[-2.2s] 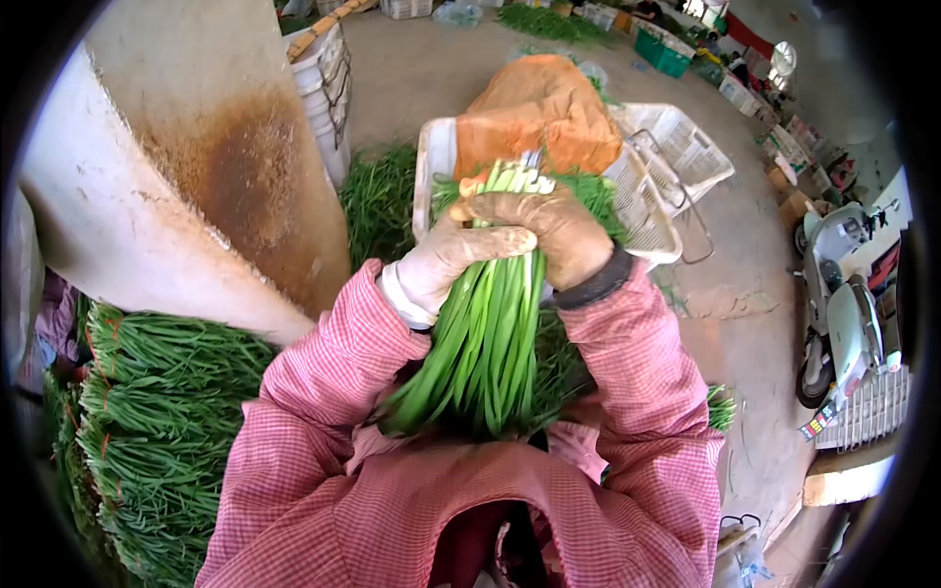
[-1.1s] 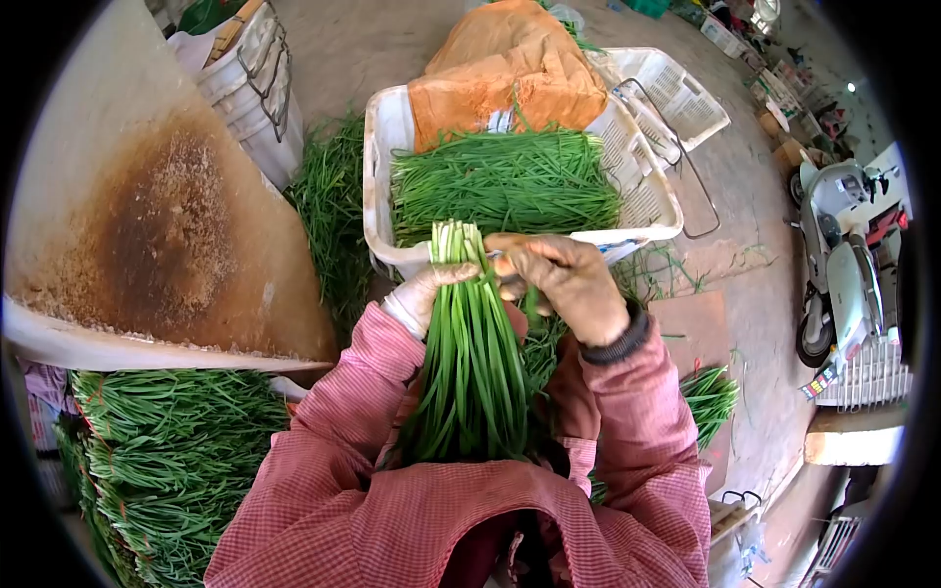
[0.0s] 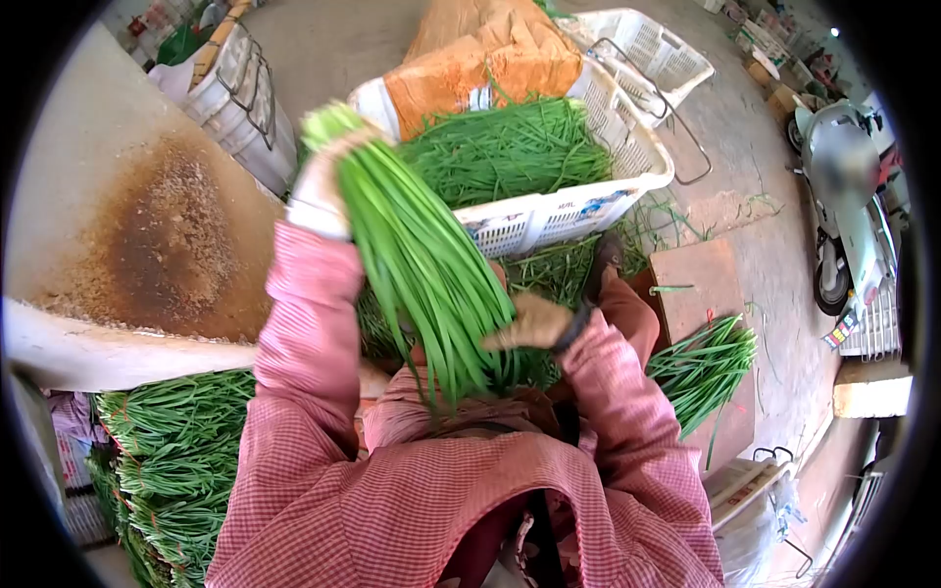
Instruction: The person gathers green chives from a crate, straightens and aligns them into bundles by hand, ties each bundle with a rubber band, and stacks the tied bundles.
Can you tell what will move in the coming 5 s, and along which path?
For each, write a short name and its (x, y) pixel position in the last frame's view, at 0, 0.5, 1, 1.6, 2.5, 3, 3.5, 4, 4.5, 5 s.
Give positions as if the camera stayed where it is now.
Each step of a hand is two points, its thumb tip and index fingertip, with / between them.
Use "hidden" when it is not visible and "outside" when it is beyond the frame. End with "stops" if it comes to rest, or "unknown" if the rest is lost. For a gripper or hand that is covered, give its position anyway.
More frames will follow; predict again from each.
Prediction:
bunch of green chives: (416, 250) (255, 177) (448, 290) (431, 286) (423, 302) (411, 287) (278, 279) (193, 265) (345, 347) (433, 359)
left hand: (371, 131)/(370, 125) (365, 146)/(358, 107) (521, 412)/(525, 408) (533, 406)/(535, 403) (522, 409)/(523, 405) (530, 402)/(538, 398) (339, 241)/(307, 198) (229, 265)/(242, 227) (363, 437)/(409, 375) (427, 458)/(456, 417)
right hand: (484, 345)/(472, 298) (574, 323)/(568, 328) (572, 320)/(565, 312) (452, 270)/(452, 270) (581, 248)/(589, 202) (447, 322)/(439, 317) (367, 319)/(379, 198) (236, 236)/(225, 224) (397, 191)/(380, 203) (494, 318)/(521, 265)

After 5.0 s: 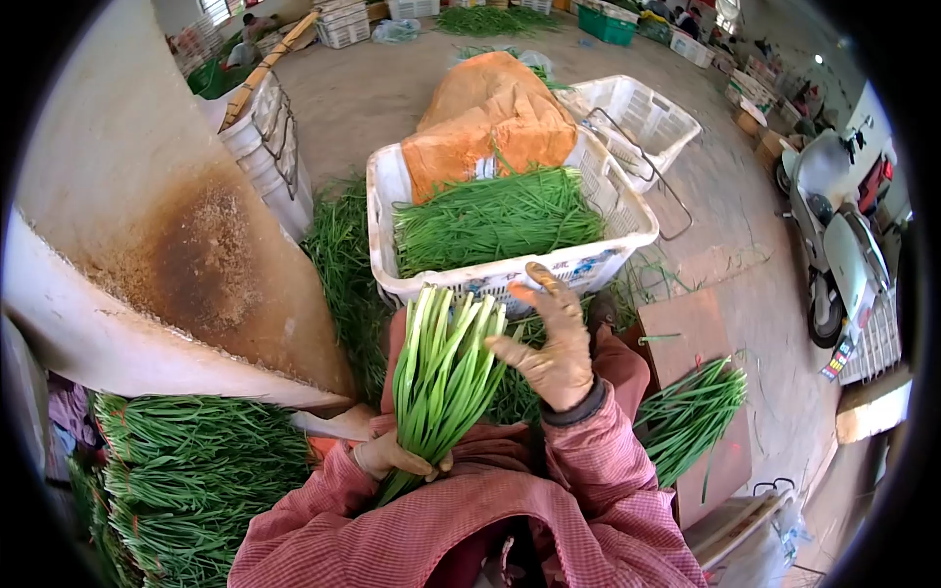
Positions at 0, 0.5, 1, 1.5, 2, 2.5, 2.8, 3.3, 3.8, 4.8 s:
bunch of green chives: (438, 385) (464, 388) (477, 379) (475, 384) (530, 347) (724, 442) (692, 428) (691, 410) (718, 413) (718, 413)
left hand: (428, 473)/(456, 440) (454, 466)/(461, 436) (474, 447)/(479, 414) (462, 452)/(477, 411) (523, 408)/(523, 376) (633, 485)/(666, 434) (656, 437)/(671, 411) (563, 292)/(567, 269) (505, 216)/(503, 198) (544, 210)/(540, 194)
right hand: (492, 342)/(515, 300) (538, 301)/(532, 291) (517, 353)/(519, 331) (635, 285)/(627, 279) (512, 371)/(527, 342) (756, 403)/(750, 399) (720, 412)/(733, 429) (717, 414)/(735, 434) (674, 253)/(686, 234) (567, 216)/(596, 198)

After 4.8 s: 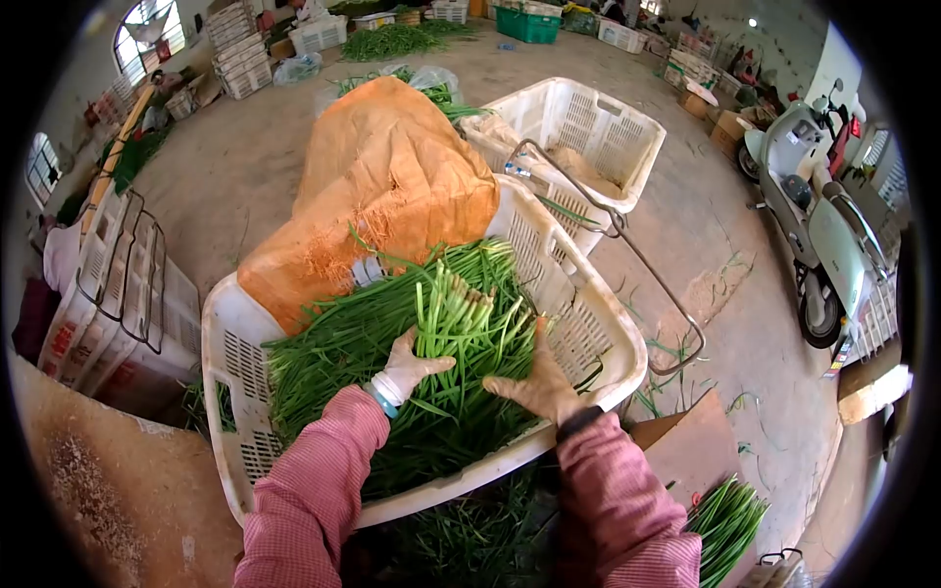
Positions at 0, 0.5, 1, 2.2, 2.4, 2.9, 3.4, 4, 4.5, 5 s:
bunch of green chives: (459, 341) (443, 368) (454, 357) (642, 431) hidden hidden outside outside outside outside
left hand: (452, 362)/(443, 329) (450, 397)/(432, 358) (512, 426)/(515, 399) (326, 390)/(322, 359) outside/(70, 417) unknown
right hand: (490, 382)/(539, 320) (428, 350)/(447, 322) (447, 327)/(455, 308) (720, 309)/(725, 223) unknown

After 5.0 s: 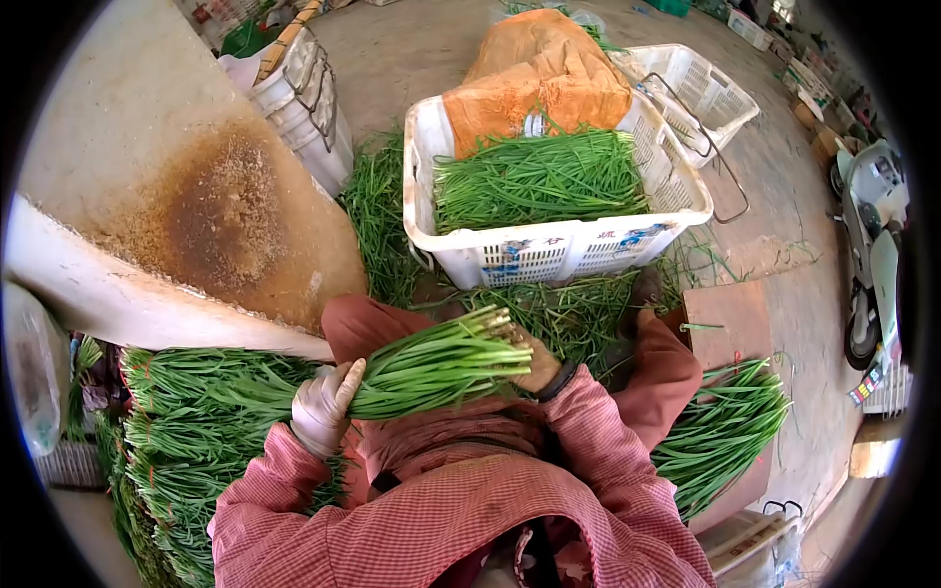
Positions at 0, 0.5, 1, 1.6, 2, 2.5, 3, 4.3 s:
bunch of green chives: (412, 375) (391, 366) (408, 376) (412, 376) (395, 383) (408, 381) (434, 393) (420, 375)
left hand: (342, 393)/(357, 359) (330, 375)/(354, 351) (373, 446)/(380, 420) (384, 432)/(367, 393) (372, 465)/(393, 438) (386, 473)/(404, 441) (396, 467)/(402, 439) (384, 456)/(404, 432)
right hand: (519, 321)/(493, 324) (483, 339)/(482, 315) (508, 303)/(502, 314) (455, 344)/(457, 330) (581, 293)/(590, 283) (528, 310)/(525, 315) (486, 336)/(472, 325) (603, 280)/(608, 276)

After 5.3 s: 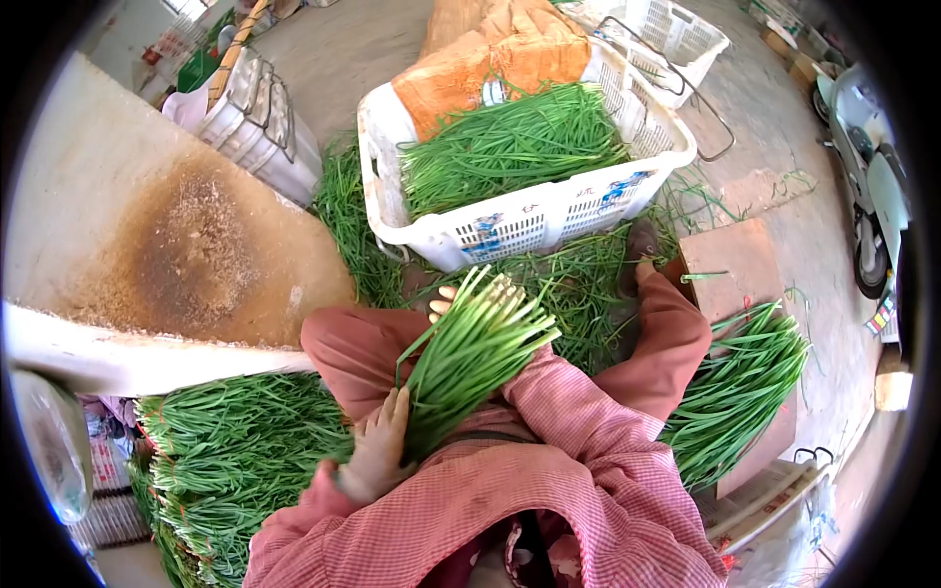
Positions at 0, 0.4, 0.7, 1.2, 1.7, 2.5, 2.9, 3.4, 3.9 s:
left hand: (408, 444)/(392, 386) (432, 431)/(460, 381) (442, 430)/(459, 393) (448, 436)/(456, 399) (446, 438)/(451, 398) (449, 429)/(456, 395) (451, 425)/(453, 391) (454, 417)/(446, 386) (456, 431)/(459, 392)
right hand: (487, 289)/(444, 292) (496, 282)/(437, 305) (547, 303)/(513, 309) (513, 343)/(513, 329) (568, 253)/(552, 252) (539, 338)/(534, 349) (565, 307)/(585, 277) (565, 316)/(544, 309) (632, 235)/(609, 256)

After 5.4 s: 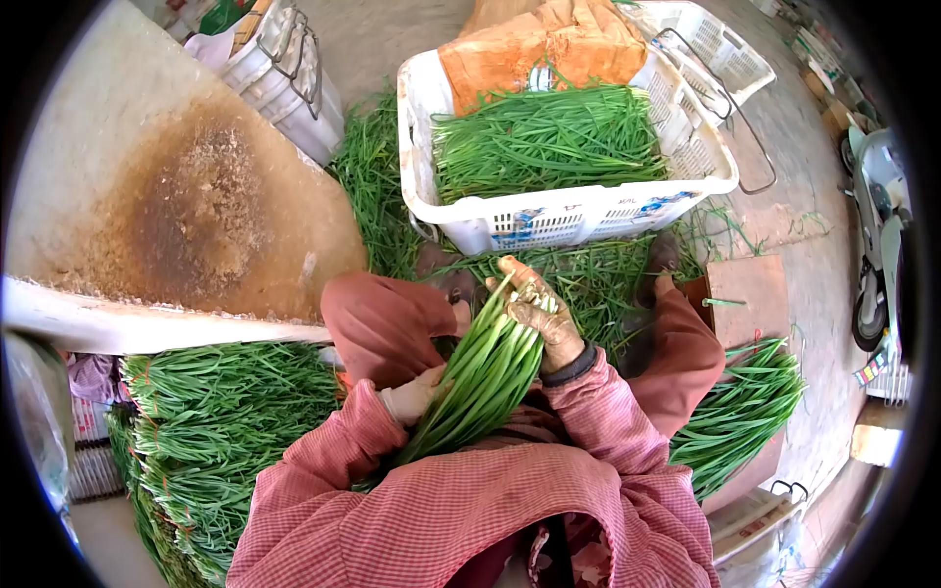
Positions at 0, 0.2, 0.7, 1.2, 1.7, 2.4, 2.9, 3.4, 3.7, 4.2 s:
bunch of green chives: (473, 382) (475, 387) (477, 388) (471, 347) (334, 182) (405, 268) (448, 298) (556, 328) (541, 303) (542, 307)
left hand: (460, 390)/(480, 374) (407, 332)/(460, 291) (518, 358)/(550, 342) (514, 264)/(526, 229) (176, 105)/(176, 92) (281, 147)/(279, 121) (378, 175)/(368, 155) (545, 210)/(566, 195) (544, 207)/(543, 193) (499, 204)/(491, 193)
right hand: (518, 308)/(506, 262) (520, 315)/(504, 273) (536, 283)/(525, 239) (493, 306)/(493, 228) (642, 308)/(638, 301) (468, 397)/(464, 342) (553, 350)/(547, 322) (766, 212)/(738, 192) (570, 328)/(596, 309) (557, 426)/(551, 406)

